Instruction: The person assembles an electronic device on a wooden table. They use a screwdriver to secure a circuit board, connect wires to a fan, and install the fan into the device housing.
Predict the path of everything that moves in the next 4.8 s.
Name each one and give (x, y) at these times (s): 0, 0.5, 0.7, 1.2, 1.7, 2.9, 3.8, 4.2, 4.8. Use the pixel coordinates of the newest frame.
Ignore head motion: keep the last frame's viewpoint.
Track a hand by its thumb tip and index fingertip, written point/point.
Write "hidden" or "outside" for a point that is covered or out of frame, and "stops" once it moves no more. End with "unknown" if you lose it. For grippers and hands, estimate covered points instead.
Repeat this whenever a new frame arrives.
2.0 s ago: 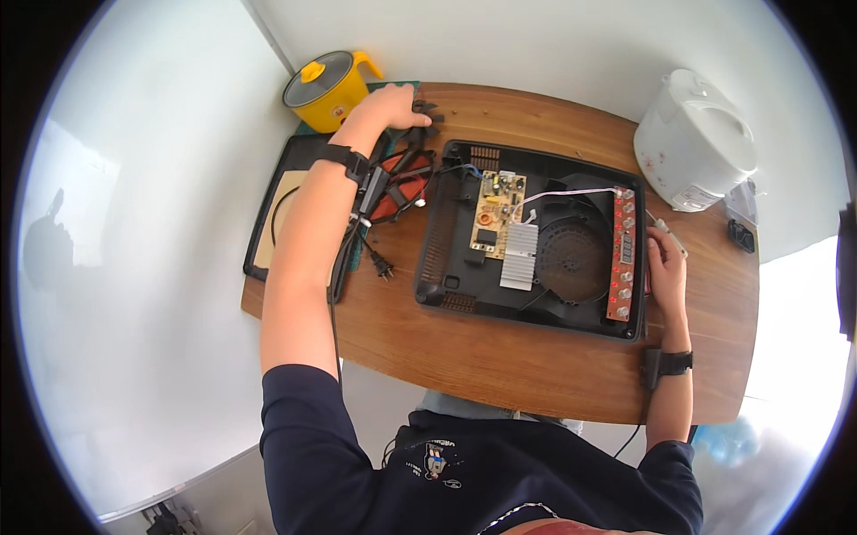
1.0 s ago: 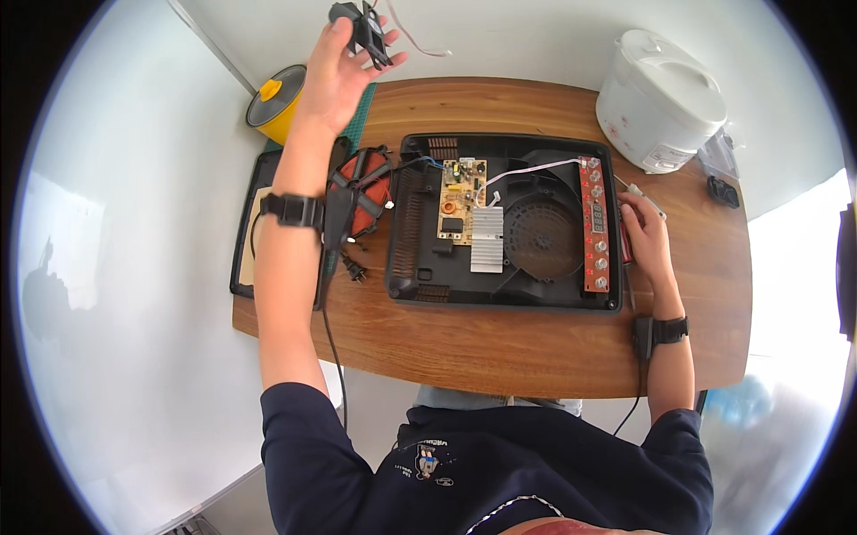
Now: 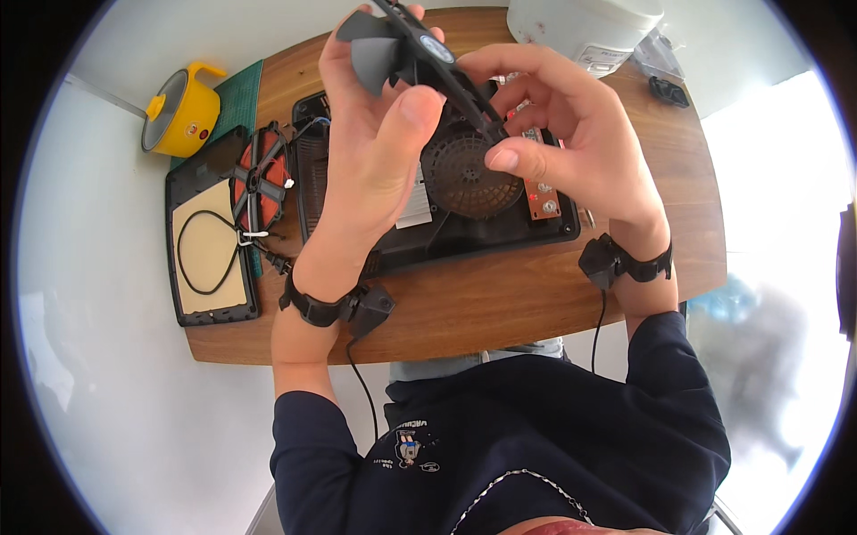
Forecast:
black cooling fan: (426, 53) (446, 88) (464, 129) (477, 165) (474, 168) stops
left hand: (430, 69)/(382, 8) (416, 78)/(412, 41) (456, 106)/(449, 78) (479, 152)/(469, 121) (444, 168)/(438, 125) (472, 232)/(480, 180) (476, 228)/(480, 177) (473, 227)/(480, 175) (467, 229)/(479, 174)
right hand: (476, 165)/(464, 67) (508, 169)/(489, 121) (503, 205)/(497, 172) (497, 230)/(497, 205) (496, 231)/(498, 215) (501, 231)/(500, 212) (502, 227)/(498, 208) (501, 226)/(496, 208) (503, 220)/(491, 201)

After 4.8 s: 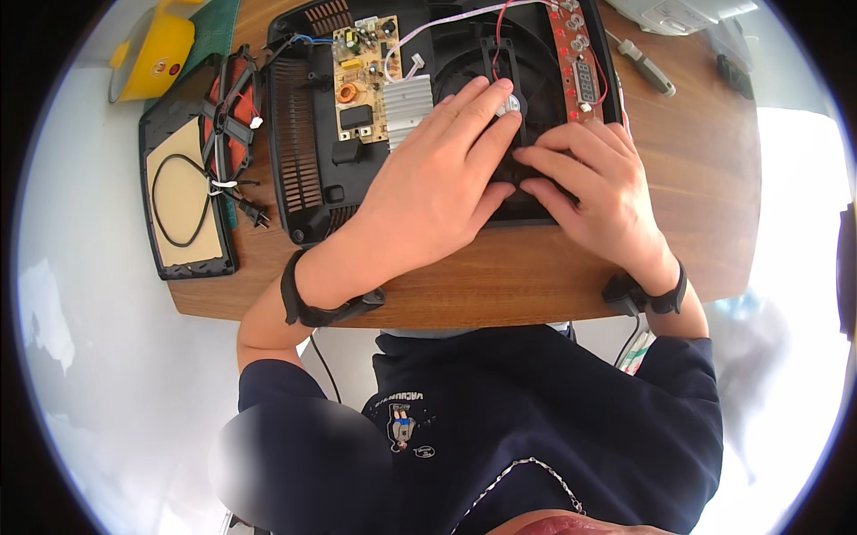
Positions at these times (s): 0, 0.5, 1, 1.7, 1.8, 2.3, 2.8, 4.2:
black cooling fan: (508, 104) (510, 107) (509, 104) (504, 105) (502, 107) (490, 93) stops
left hand: (490, 185)/(516, 120) (485, 183)/(515, 120) (495, 187)/(516, 121) (509, 184)/(517, 121) (510, 183)/(517, 121) (514, 179)/(518, 117) (520, 175)/(518, 118) (525, 174)/(517, 114)
right hand: (537, 182)/(528, 158) (561, 166)/(528, 129) (579, 109)/(553, 75) outside outside (444, 7)/outside (391, 38)/(368, 24) outside

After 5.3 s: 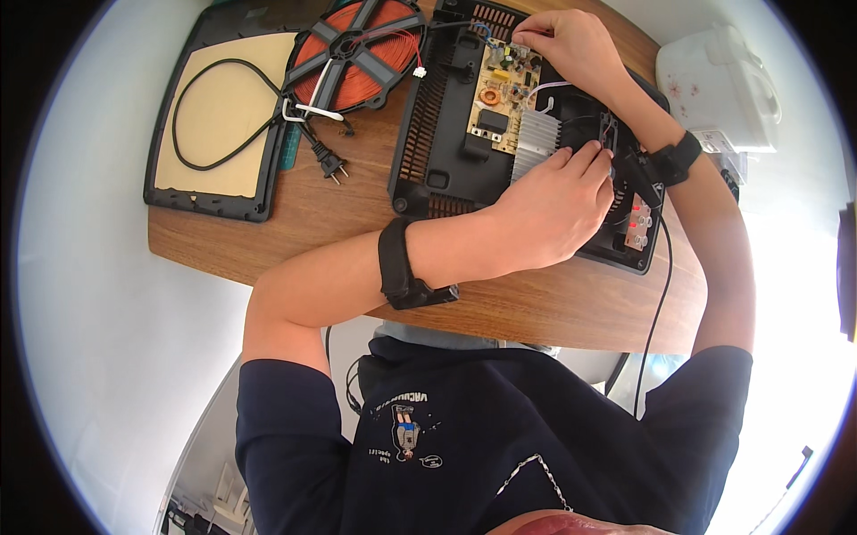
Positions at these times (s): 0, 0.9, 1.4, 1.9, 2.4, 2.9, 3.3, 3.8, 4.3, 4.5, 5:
white ribbon cable: (556, 84) (556, 84) (556, 84) (548, 101) (538, 74) (594, 19) (581, 18) (567, 13) (531, 25) stops
right hand: (520, 37)/(523, 32) (525, 43)/(528, 37) (530, 38)/(520, 15) (571, 99)/(563, 90) (553, 93)/(557, 87) (591, 34)/(576, 31) (583, 34)/(561, 33) (564, 28)/(557, 24) (533, 42)/(534, 37) stops

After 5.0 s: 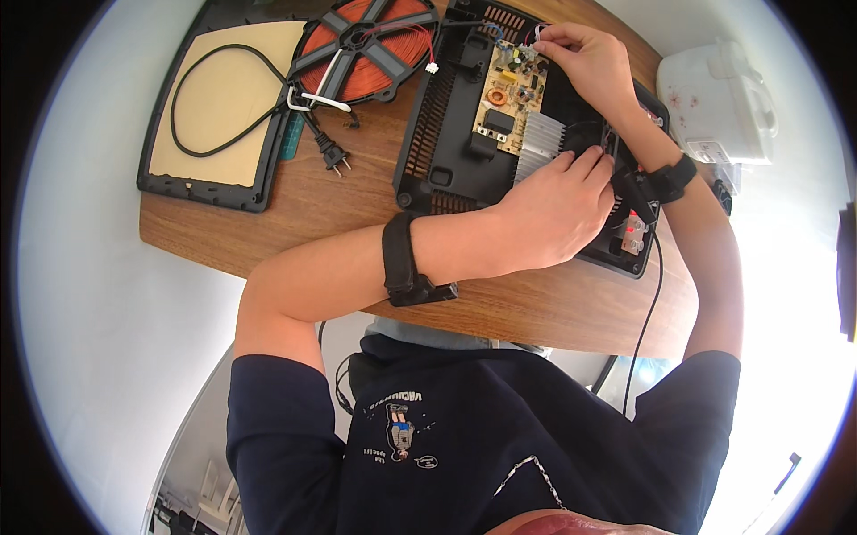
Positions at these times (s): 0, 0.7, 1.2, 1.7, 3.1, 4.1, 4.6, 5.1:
black cooling fan: (608, 152) (608, 152) (608, 152) (608, 152) (608, 152) (613, 175) (609, 177) (603, 177)
black device housing with circuit boards: (544, 132) (544, 132) (544, 132) (544, 132) (544, 132) (546, 150) stops
white ribbon cable: (540, 29) (530, 32) (535, 29) (537, 29) (596, 82) stops
right hand: (540, 45)/(543, 37) (539, 46)/(542, 37) (557, 57)/(542, 47) (560, 75)/(539, 60) (689, 164)/(685, 147) (655, 160)/(659, 143) (645, 168)/(651, 150) (645, 173)/(651, 152)

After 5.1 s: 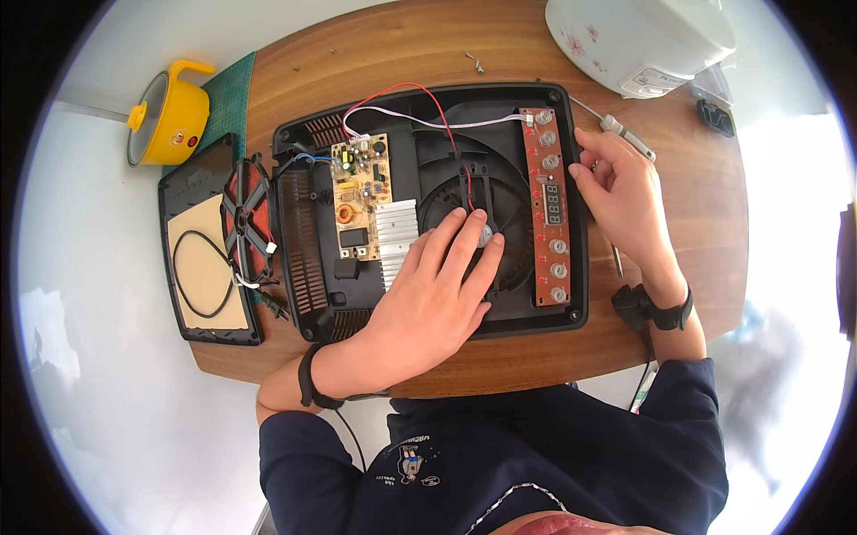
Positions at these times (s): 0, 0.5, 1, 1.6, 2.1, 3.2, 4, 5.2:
small metal screw: hidden hidden hidden hidden hidden (472, 15) (491, 288) (492, 294)
left hand: (473, 307)/(497, 241) (477, 313)/(495, 249) (477, 311)/(496, 246) (475, 312)/(496, 247) (477, 311)/(497, 246) (492, 302)/(499, 243) (473, 287)/(492, 236) (477, 280)/(491, 244)
right hand: (578, 171)/(578, 139) (580, 184)/(579, 151) (579, 177)/(579, 147) (578, 176)/(578, 145) (594, 115)/(590, 89) (481, 11)/(479, 6) (502, 291)/(498, 282) (507, 292)/(502, 287)

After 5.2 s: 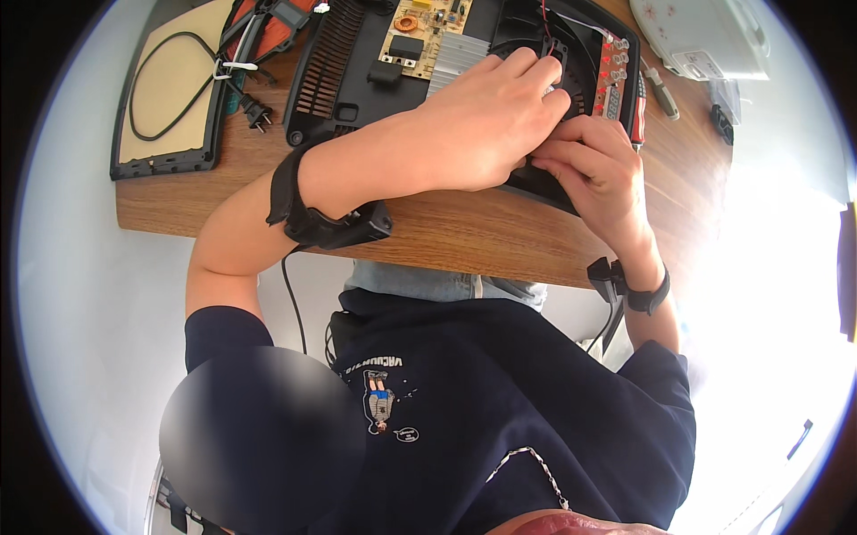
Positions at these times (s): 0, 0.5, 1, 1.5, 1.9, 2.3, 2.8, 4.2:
red stars-and-stripes screwdriver: (640, 118) (640, 118) (640, 118) (640, 118) (635, 114) (700, 124) (717, 158) (652, 128)
left hand: (510, 146)/(549, 109) (512, 156)/(552, 111) (510, 152)/(542, 120) (525, 160)/(532, 142) (526, 160)/(524, 155) (530, 163)/(526, 152) (524, 162)/(535, 145) (524, 160)/(536, 147)
right hand: (546, 162)/(546, 153) (548, 158)/(547, 153) (552, 161)/(549, 153) (659, 123)/(662, 105) (629, 116)/(650, 90) (693, 118)/(742, 92) (685, 169)/(808, 117) (632, 139)/(726, 59)

